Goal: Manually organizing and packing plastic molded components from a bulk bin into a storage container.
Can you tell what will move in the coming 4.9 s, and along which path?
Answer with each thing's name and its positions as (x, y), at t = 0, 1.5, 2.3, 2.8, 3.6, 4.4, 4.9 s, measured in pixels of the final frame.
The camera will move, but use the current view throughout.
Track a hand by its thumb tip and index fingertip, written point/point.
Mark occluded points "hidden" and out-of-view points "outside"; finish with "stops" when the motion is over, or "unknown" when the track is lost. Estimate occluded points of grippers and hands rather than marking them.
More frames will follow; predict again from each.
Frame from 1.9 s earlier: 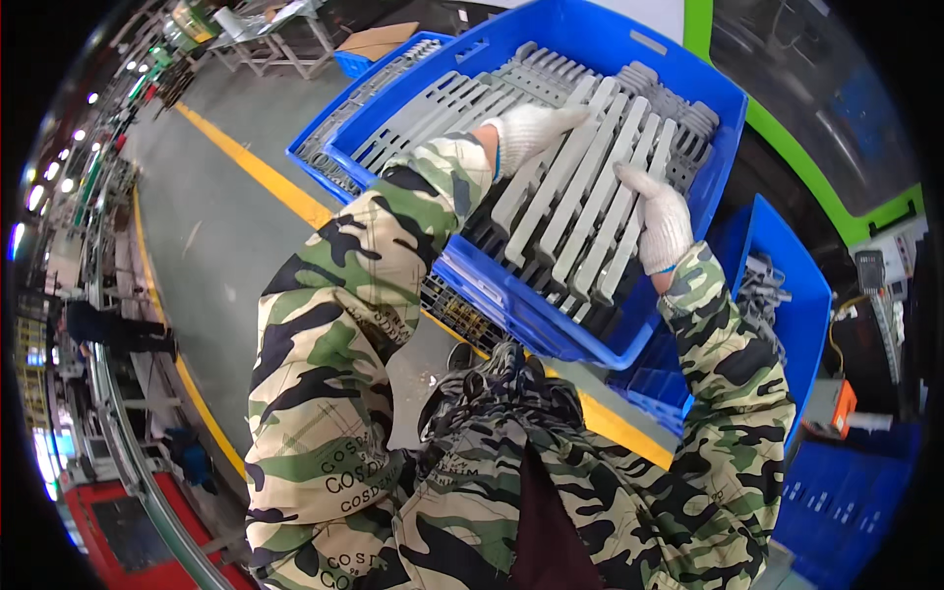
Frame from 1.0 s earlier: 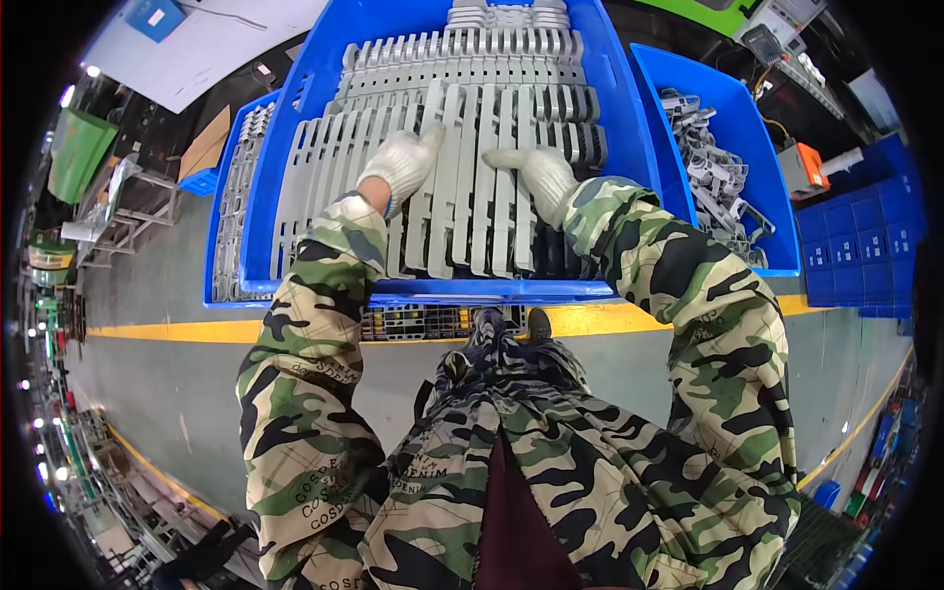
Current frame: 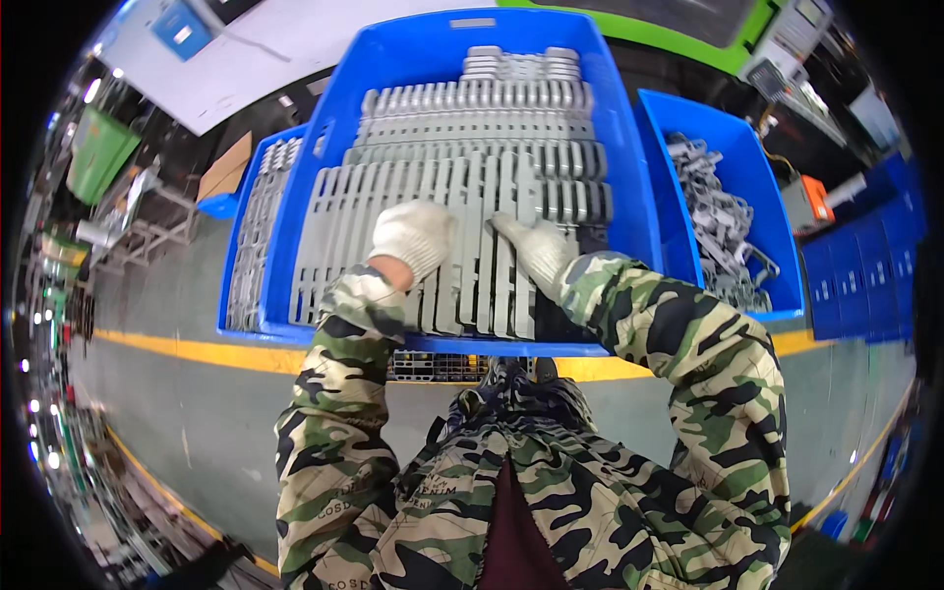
bunch of gray plastic molded parts: (479, 243) (472, 249) (464, 259) (418, 288) (376, 232) stops
left hand: (449, 225)/(429, 233) (445, 217)/(432, 210) (433, 206)/(415, 205) (331, 186)/(332, 191) (292, 201)/(285, 204) (545, 189)/(520, 147) (530, 189)/(522, 131)
right hand: (496, 216)/(516, 237) (467, 173)/(486, 157) (443, 176)/(466, 165) (379, 207)/(416, 177) (401, 162)/(426, 136) (709, 296)/(704, 302) (689, 218)/(680, 228)

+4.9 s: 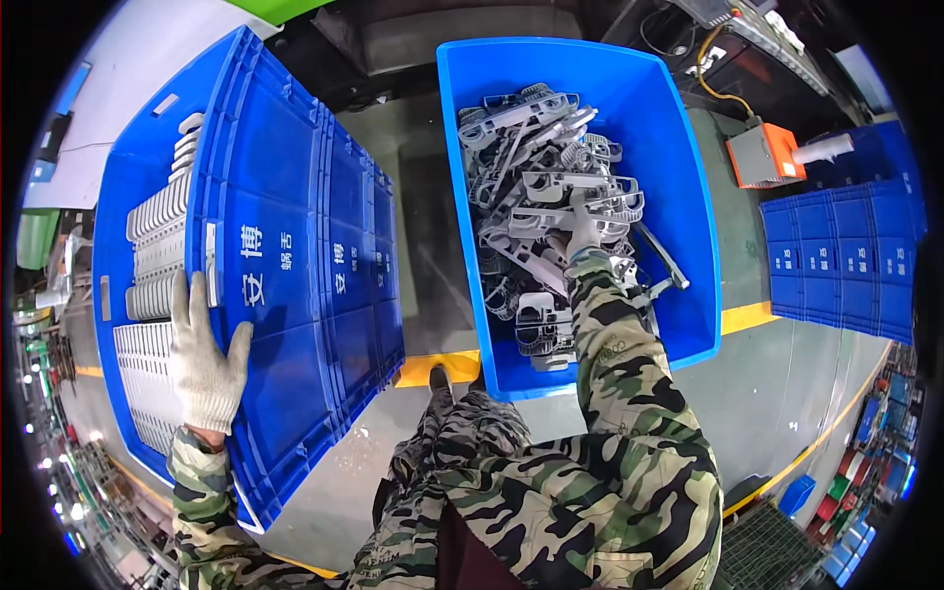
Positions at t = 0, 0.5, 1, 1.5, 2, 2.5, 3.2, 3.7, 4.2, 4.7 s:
bunch of gray plastic molded parts: (528, 261) (528, 261) (532, 261) (499, 290) (455, 277) (449, 263) (509, 276) (491, 239) (464, 206) (448, 221)
left hand: (235, 323)/(194, 271) (236, 314)/(199, 263) (236, 310)/(199, 263) (490, 340)/(474, 308) (450, 278)/(466, 275) (459, 260)/(476, 273) (491, 279)/(504, 269) (484, 262)/(505, 251) (449, 207)/(486, 212) (443, 241)/(470, 232)
right hand: (579, 200)/(566, 213) (586, 234)/(591, 242) (542, 280)/(557, 264) (490, 315)/(503, 296) (532, 263)/(541, 244) (633, 238)/(638, 232) (530, 262)/(536, 235) (499, 230)/(510, 223) (563, 173)/(558, 190) (571, 201)/(583, 205)

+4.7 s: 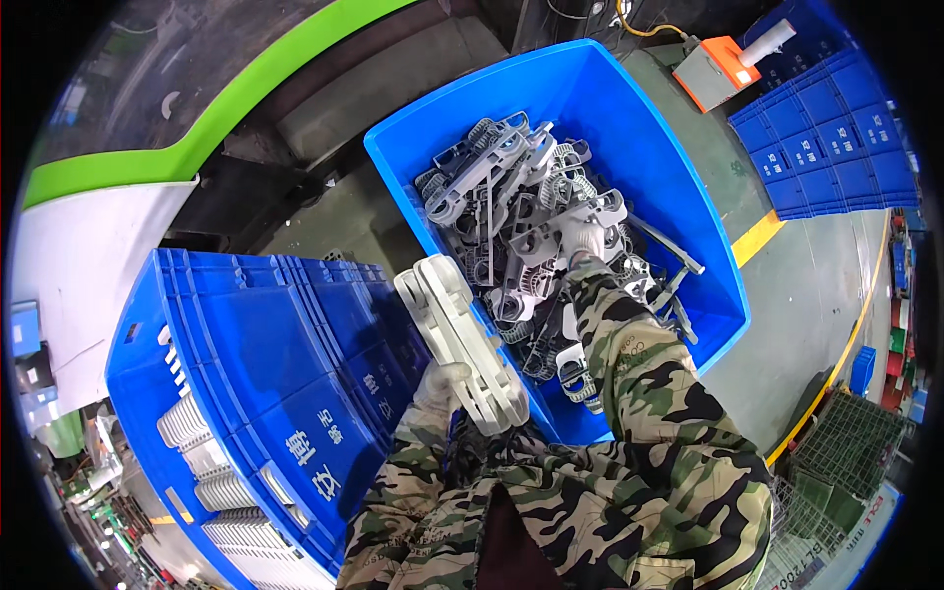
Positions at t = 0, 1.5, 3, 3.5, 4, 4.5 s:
bunch of gray plastic molded parts: (460, 344) (484, 347) (477, 381) (407, 364) (404, 361) (407, 355)
left hand: (466, 369)/(482, 336) (429, 347)/(476, 324) (394, 387)/(424, 321) (352, 386)/(382, 326) (341, 383)/(369, 324) (338, 375)/(362, 320)
right hand: (556, 233)/(568, 228) (520, 345)/(529, 300) (543, 389)/(532, 352) (533, 242)/(552, 248) (510, 264)/(540, 260) (514, 258)/(528, 257)

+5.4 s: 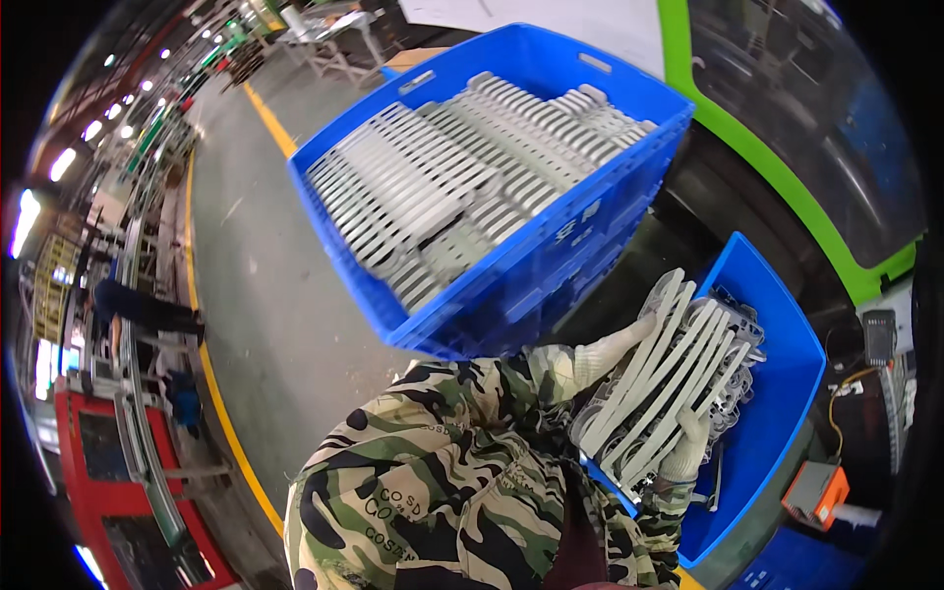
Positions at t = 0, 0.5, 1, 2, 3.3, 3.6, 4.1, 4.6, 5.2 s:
bunch of gray plastic molded parts: (661, 383) (573, 291) (429, 177) (436, 212) (445, 182) (441, 182) (439, 181) (436, 176) (428, 181)
single gray plastic molded part: hidden hidden hidden hidden (519, 62) (499, 76) (491, 88) (479, 85) (472, 83)
left hand: (654, 314)/(680, 320) (517, 162)/(569, 163) (386, 106)/(433, 119) (417, 174)/(425, 166) (453, 236)/(466, 178) (455, 238)/(467, 180) (449, 242)/(462, 183) (443, 241)/(456, 180) (443, 239)/(456, 177)
right hand: (682, 409)/(680, 383) (646, 308)/(628, 298) (470, 161)/(461, 172) (468, 198)/(473, 208) (545, 37)/(544, 57) (518, 58)/(515, 72) (501, 76)/(504, 90) (489, 84)/(488, 90) (474, 84)/(491, 105)

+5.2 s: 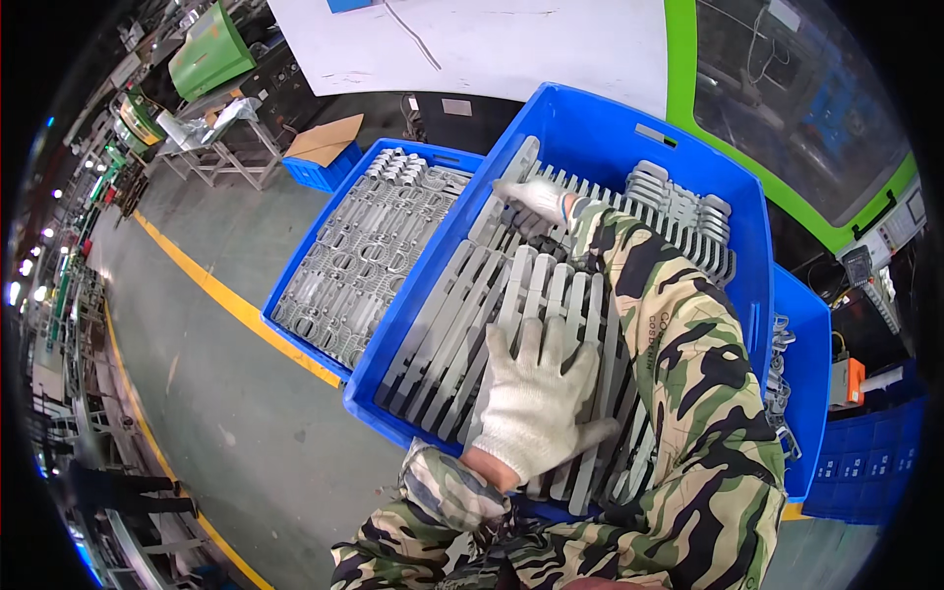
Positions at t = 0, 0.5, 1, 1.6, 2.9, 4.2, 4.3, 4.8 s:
bunch of gray plastic molded parts: (546, 354) (556, 365) (566, 385) (565, 377) (562, 198) (566, 207) (550, 204) (551, 205)
left hand: (607, 421)/(586, 341) (602, 416)/(573, 335) (550, 339)/(495, 305) (528, 358)/(490, 319) (528, 176)/(525, 158) (511, 217)/(519, 204) (500, 224)/(510, 213) (524, 307)/(532, 270)
right hand: (494, 187)/(507, 206) (635, 296)/(634, 321) (605, 383)/(595, 398) (595, 376)/(604, 394) (584, 196)/(585, 202) (579, 202)/(578, 214) (577, 200)/(577, 220) (591, 190)/(618, 204)

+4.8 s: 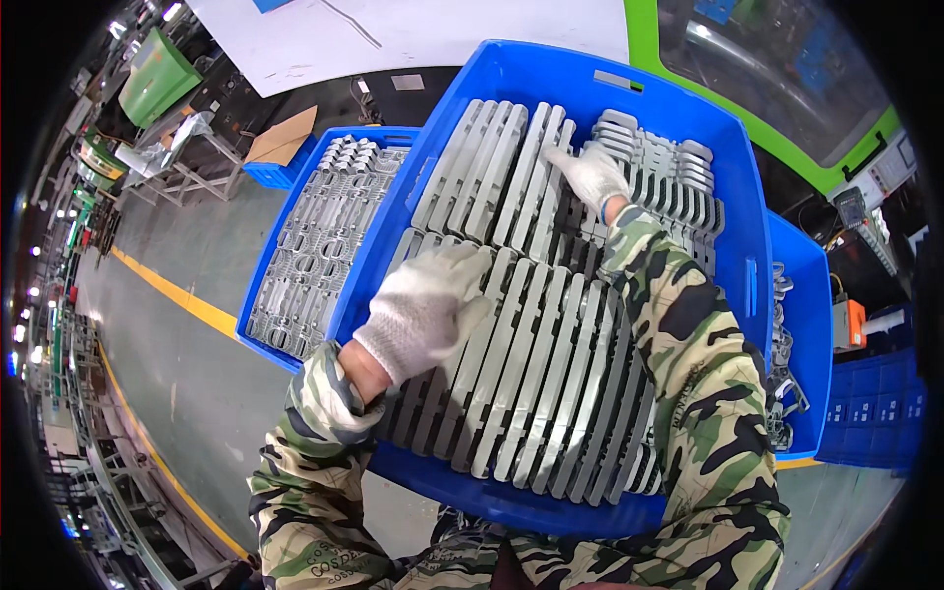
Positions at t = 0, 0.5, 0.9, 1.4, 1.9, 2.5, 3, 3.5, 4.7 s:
left hand: (479, 301)/(483, 256) (463, 271)/(463, 247) (456, 265)/(455, 245) (462, 271)/(457, 260) (454, 258)/(447, 250) (400, 258)/(399, 232) (543, 448)/(546, 415) (585, 448)/(561, 411) (734, 510)/(754, 488)
right hand: (550, 150)/(584, 161) (557, 147)/(566, 162) (549, 139)/(601, 140) (516, 135)/(531, 126) (527, 142)/(552, 125) (749, 211)/(736, 213) (708, 378)/(699, 374) (726, 447)/(715, 426) (759, 428)/(758, 425)

